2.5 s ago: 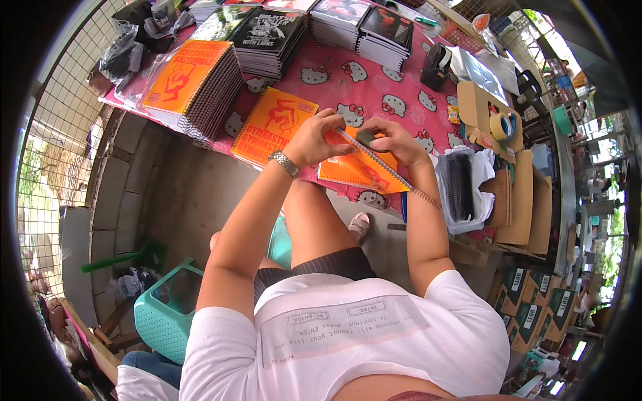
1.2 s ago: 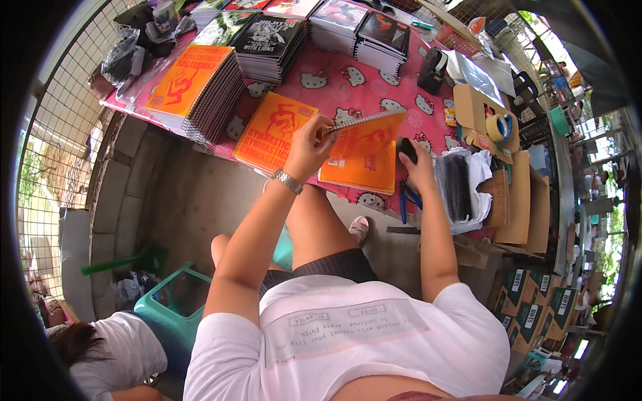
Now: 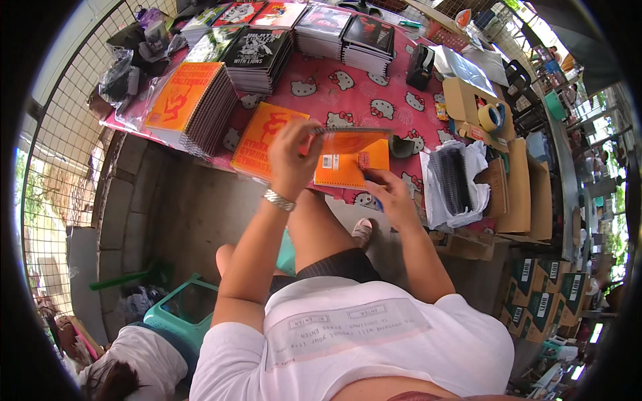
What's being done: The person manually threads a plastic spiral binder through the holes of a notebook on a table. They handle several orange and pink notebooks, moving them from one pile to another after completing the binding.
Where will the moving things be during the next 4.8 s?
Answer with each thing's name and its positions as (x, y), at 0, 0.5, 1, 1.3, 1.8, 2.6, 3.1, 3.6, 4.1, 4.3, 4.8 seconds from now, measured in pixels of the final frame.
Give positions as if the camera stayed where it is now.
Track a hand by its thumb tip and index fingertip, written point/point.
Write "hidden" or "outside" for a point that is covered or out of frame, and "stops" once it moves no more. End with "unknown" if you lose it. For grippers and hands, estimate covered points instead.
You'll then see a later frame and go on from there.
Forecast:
orange gymnastics notebook: (349, 141) (269, 143) stops
orange gymnastics notebook: (349, 166) (349, 166) (355, 159) (358, 147) (360, 143) (365, 146) (363, 145) (362, 149) (359, 149) (354, 149) (361, 151)
dark green rubber grip pad: (402, 146) (402, 146) (402, 146) (402, 146) (402, 146) (402, 146) (402, 146) (402, 146) (402, 146) (395, 144) (410, 171)
blue-handled pliers: (376, 190) (405, 199) stops
black spiral coil: hidden hidden hidden (465, 168) (422, 169) (418, 172) (417, 175) (417, 174) (415, 182) (412, 184) (412, 193)
left hand: (320, 138)/(322, 127) (334, 143)/(339, 133) (351, 186)/(356, 181) (357, 153)/(361, 146) (383, 160)/(366, 145) (385, 165)/(370, 148) (395, 163)/(386, 150) (399, 165)/(403, 156) (393, 168)/(398, 158) (391, 172)/(395, 163) (379, 176)/(373, 161)
right hand: (369, 182)/(365, 172) (449, 176)/(456, 171) (450, 175)/(453, 172) (465, 166)/(466, 157) (413, 167)/(409, 156) (410, 169)/(403, 159) (407, 168)/(405, 154) (413, 164)/(412, 150) (408, 168)/(409, 161) (401, 147)/(405, 146) (425, 168)/(405, 160)

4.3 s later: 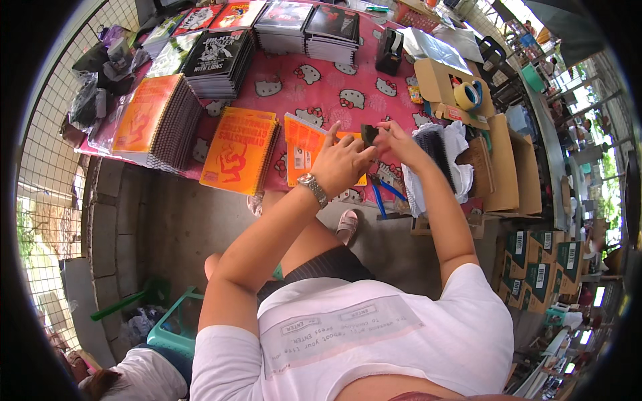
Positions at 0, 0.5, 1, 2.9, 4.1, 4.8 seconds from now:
orange gymnastics notebook: (324, 147) (333, 149) (333, 153) (337, 160) (334, 176) (335, 169)
dark green rubber grip pad: (370, 134) (387, 163) (375, 159) (350, 130) (327, 149) (327, 132)
black spiral coil: (391, 175) (392, 184) (386, 188) (365, 160) (354, 178) (346, 162)
left hand: (368, 164)/(371, 155) (356, 170)/(348, 155) (354, 175)/(347, 158) (321, 139)/(315, 106) (319, 168)/(309, 153) (312, 158)/(296, 132)
right hand: (377, 137)/(381, 135) (403, 159)/(381, 151) (388, 172)/(370, 158) (363, 133)/(337, 123) (340, 158)/(322, 145) (332, 142)/(326, 128)

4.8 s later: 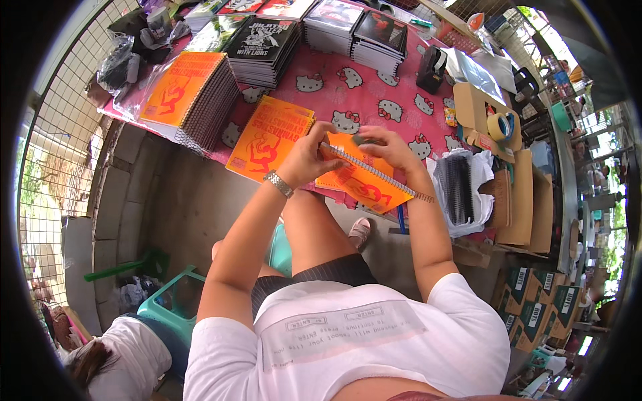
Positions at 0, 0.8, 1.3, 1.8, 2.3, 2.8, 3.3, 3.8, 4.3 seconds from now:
orange gymnastics notebook: (365, 178) (363, 145) (367, 144) (365, 150) (303, 114) (275, 135) stops
orange gymnastics notebook: (344, 158) (344, 158) (344, 158) (344, 158) (344, 158) (344, 158) (361, 170) (364, 149) (366, 148)
dark green rubber grip pad: (361, 139) (406, 154) stops
blue-handled pliers: (401, 217) (405, 193) (351, 183) (348, 185) (419, 192) (409, 206) stops
black spiral coil: (376, 172) (367, 124) (367, 127) (366, 133) hidden hidden hidden hidden hidden
black spiral coil: hidden hidden hidden hidden hidden hidden (475, 169) (422, 179) (423, 181)
left hand: (344, 163)/(332, 134) (338, 139)/(331, 138) (336, 147)/(331, 138) (330, 153)/(331, 148) (254, 130)/(254, 122) (327, 165)/(330, 155) (362, 187)/(371, 179) (389, 166)/(378, 156) (392, 166)/(381, 156)
right hand: (365, 150)/(360, 135) (394, 196)/(409, 179) (348, 187)/(360, 157) (346, 187)/(354, 163) (407, 192)/(416, 183) (454, 182)/(460, 180) (478, 162)/(475, 157) (413, 171)/(413, 164) (413, 175)/(417, 172)

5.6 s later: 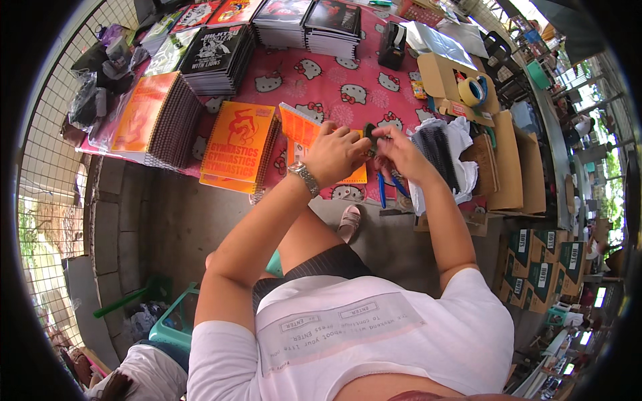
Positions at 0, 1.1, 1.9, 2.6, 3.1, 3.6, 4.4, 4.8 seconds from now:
orange gymnastics notebook: (321, 138) (328, 149) (329, 152) (330, 166) (334, 165) (334, 162) (331, 145) (323, 139)
dark green rubber grip pad: (370, 132) (374, 165) (372, 161) (349, 149) (334, 133) (335, 131) (378, 139) (376, 138)
blue-handled pliers: (387, 184) (387, 184) (387, 184) (387, 184) (387, 184) (387, 184) (387, 184) (378, 172)
black spiral coil: (389, 168) (380, 183) (382, 191) (371, 179) (364, 172) (350, 159) (330, 125) (323, 120)
left hand: (364, 157)/(363, 149) (349, 176)/(341, 158) (346, 176)/(342, 153) (326, 160)/(318, 142) (325, 158)/(317, 136) (308, 149)/(300, 136) (302, 145)/(292, 139) (296, 144)/(289, 136)
right hand: (376, 152)/(377, 141) (388, 179)/(362, 162) (385, 172)/(355, 153) (357, 153)/(337, 140) (354, 141)/(330, 130) (340, 140)/(315, 132) (376, 152)/(388, 130) (365, 177)/(376, 158)

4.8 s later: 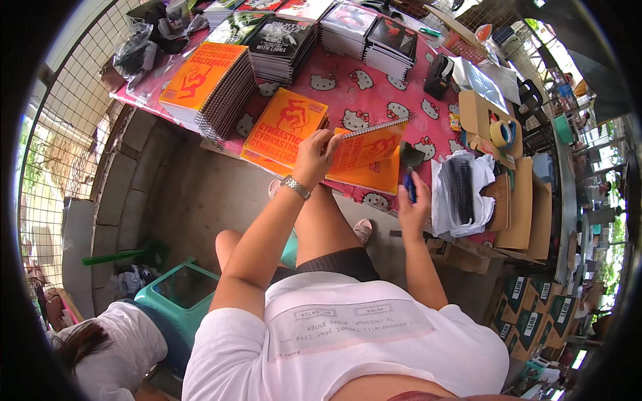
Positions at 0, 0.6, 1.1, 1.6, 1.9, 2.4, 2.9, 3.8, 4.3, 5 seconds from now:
orange gymnastics notebook: (367, 145) (371, 146) (297, 117) (300, 115) (300, 115) (291, 127) (298, 130) stops
orange gymnastics notebook: (365, 171) (365, 171) (365, 171) (371, 158) (391, 157) (374, 154) (388, 156) (395, 155) (392, 159) (407, 164)
blue-handled pliers: (410, 186) (349, 170) (413, 188) (425, 194) (425, 194) (425, 194) (425, 194) (425, 194) (425, 194) hidden
black spiral coil: hidden hidden hidden hidden hidden hidden hidden (428, 180) (420, 190) (413, 190)
left hand: (341, 144)/(336, 135) (333, 151)/(337, 143) (338, 85)/(338, 79) (353, 197)/(367, 183) (360, 154)/(369, 146) (295, 152)/(295, 128) (350, 150)/(332, 126) (394, 174)/(396, 168) (395, 186)/(396, 178) (388, 183)/(394, 174)
right hand: (396, 189)/(409, 175) (348, 180)/(354, 153) (402, 186)/(412, 173) (372, 197)/(372, 184) (397, 171)/(401, 163) (393, 169)/(397, 164) (376, 177)/(386, 163) (425, 177)/(424, 167) (413, 187)/(412, 178) (401, 192)/(400, 177)

